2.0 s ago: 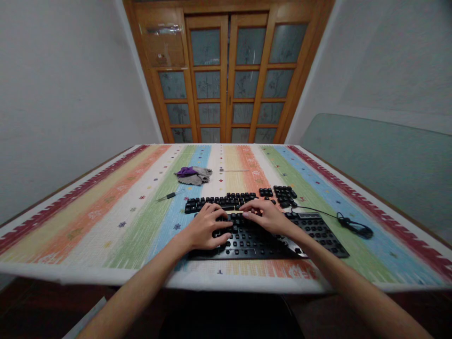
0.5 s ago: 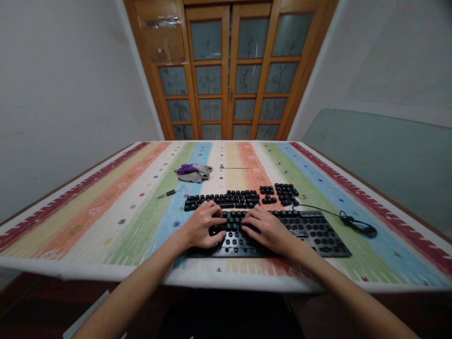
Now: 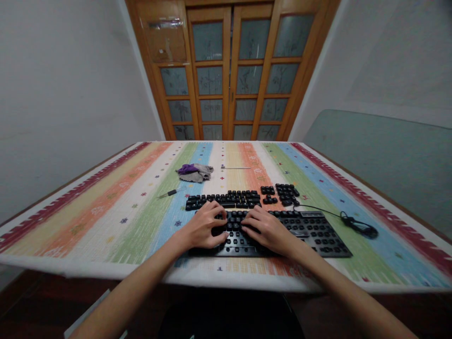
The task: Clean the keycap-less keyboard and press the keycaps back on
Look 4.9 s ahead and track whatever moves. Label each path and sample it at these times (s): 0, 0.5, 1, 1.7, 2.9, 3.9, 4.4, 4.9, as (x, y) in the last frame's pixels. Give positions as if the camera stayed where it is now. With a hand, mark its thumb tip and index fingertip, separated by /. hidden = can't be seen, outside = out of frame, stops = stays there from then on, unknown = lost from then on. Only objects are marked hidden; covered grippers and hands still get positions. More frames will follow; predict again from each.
small black keycap: hidden (235, 193) (235, 193) (234, 193) (249, 210) (246, 224) (248, 222) (249, 221)
left hand: (229, 235)/(228, 229) (233, 236)/(238, 229) (236, 240)/(242, 231) (236, 236)/(240, 232) (226, 226)/(232, 207) (238, 233)/(245, 225) (247, 240)/(248, 235) (249, 241)/(247, 236)
right hand: (243, 227)/(241, 228) (243, 227)/(242, 230) (241, 228)/(245, 237) (235, 195)/(233, 197) (252, 212)/(251, 211) (250, 228)/(246, 229) (251, 227)/(250, 230) (251, 227)/(249, 232)

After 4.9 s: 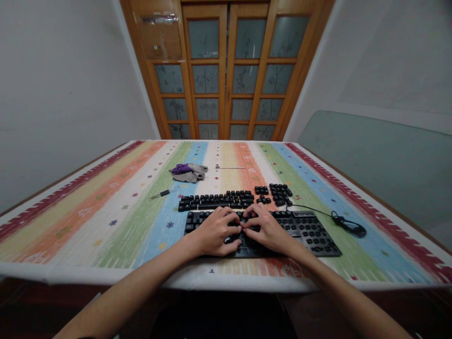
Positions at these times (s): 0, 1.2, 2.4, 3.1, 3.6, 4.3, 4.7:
small black keycap: (232, 192) (227, 192) (245, 225) stops
left hand: (241, 243)/(239, 237) (237, 240)/(239, 237) (240, 240)/(246, 234) stops
right hand: (244, 228)/(242, 233) (227, 191)/(226, 193) (249, 231)/(244, 229) (250, 228)/(248, 232) (250, 230)/(247, 232) (251, 231)/(248, 235) (248, 224)/(247, 229)

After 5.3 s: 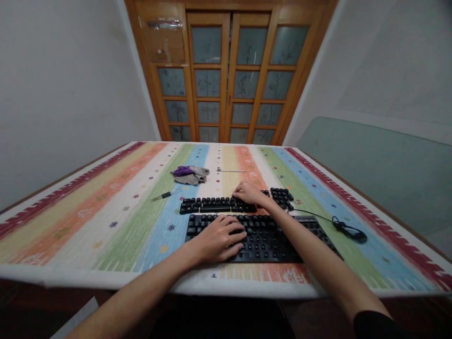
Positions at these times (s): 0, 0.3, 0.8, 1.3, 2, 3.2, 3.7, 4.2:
small black keycap: (234, 195) (237, 192) (256, 217) (255, 229) (257, 228) (256, 226) hidden hidden
left hand: (243, 247)/(249, 238) (243, 246)/(248, 239) (245, 243)/(248, 241) (252, 235)/(253, 234) (252, 242)/(255, 238) (255, 244)/(256, 235) (253, 248)/(256, 234) (253, 249)/(256, 237)
right hand: (234, 194)/(233, 197) (236, 190)/(235, 191) (258, 218)/(254, 219) (257, 233)/(253, 234) (258, 233)/(253, 232) (255, 235)/(255, 237) (251, 205)/(254, 214) (240, 194)/(237, 197)

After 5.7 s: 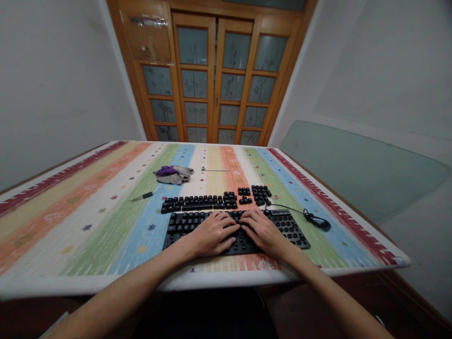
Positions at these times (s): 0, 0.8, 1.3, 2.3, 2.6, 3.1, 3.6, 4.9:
small black keycap: (226, 193) (226, 193) (226, 193) (226, 193) (225, 190) (244, 212) (246, 221) (244, 219)
right hand: (244, 226)/(237, 225) (244, 226)/(235, 226) (243, 230)/(234, 226) (226, 192)/(225, 194) (225, 189)/(225, 192) (248, 215)/(244, 216) (249, 225)/(243, 223) (247, 230)/(242, 226)

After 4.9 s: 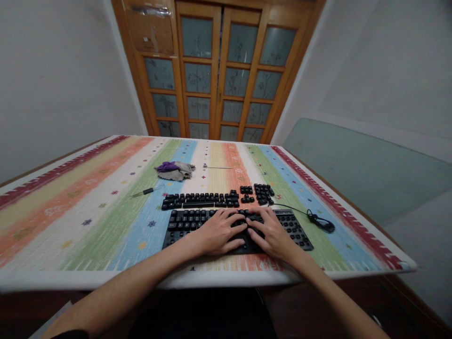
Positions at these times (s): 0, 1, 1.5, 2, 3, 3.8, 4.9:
wide black keycap: (234, 192) (234, 192) (233, 191) (244, 191) (254, 220) stops
left hand: (244, 245)/(249, 229) (238, 247)/(244, 229) (237, 248)/(241, 233) (240, 247)/(246, 226) (239, 245)/(245, 228) (237, 244)/(242, 229) (235, 242)/(241, 230)
right hand: (250, 230)/(244, 226) (240, 196)/(237, 197) (233, 191)/(234, 193) (246, 193)/(243, 193) (256, 224)/(251, 223) (256, 224)/(256, 231) (250, 231)/(254, 230)

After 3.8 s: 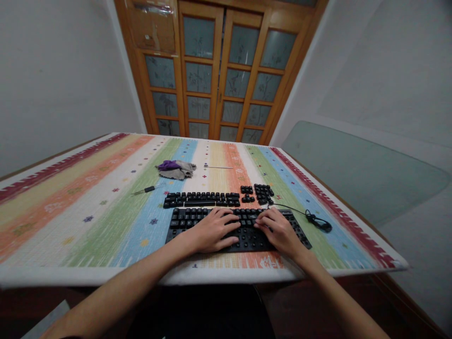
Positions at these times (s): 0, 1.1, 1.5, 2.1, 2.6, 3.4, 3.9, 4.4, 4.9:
medium-width black keycap: (170, 195) (170, 195) (170, 195) (165, 193) (160, 192) (172, 227) stops
left hand: (238, 242)/(243, 227) (237, 240)/(242, 228) (214, 206)/(219, 199) (163, 191)/(168, 188) (171, 194)/(169, 196) (172, 226)/(174, 226) (173, 226)/(172, 230) stops
right hand: (257, 222)/(257, 230) (251, 229)/(254, 228) (261, 223)/(259, 218) (240, 195)/(238, 196) (219, 195)/(216, 198) (179, 234)/(178, 227) (178, 233)/(178, 233) stops

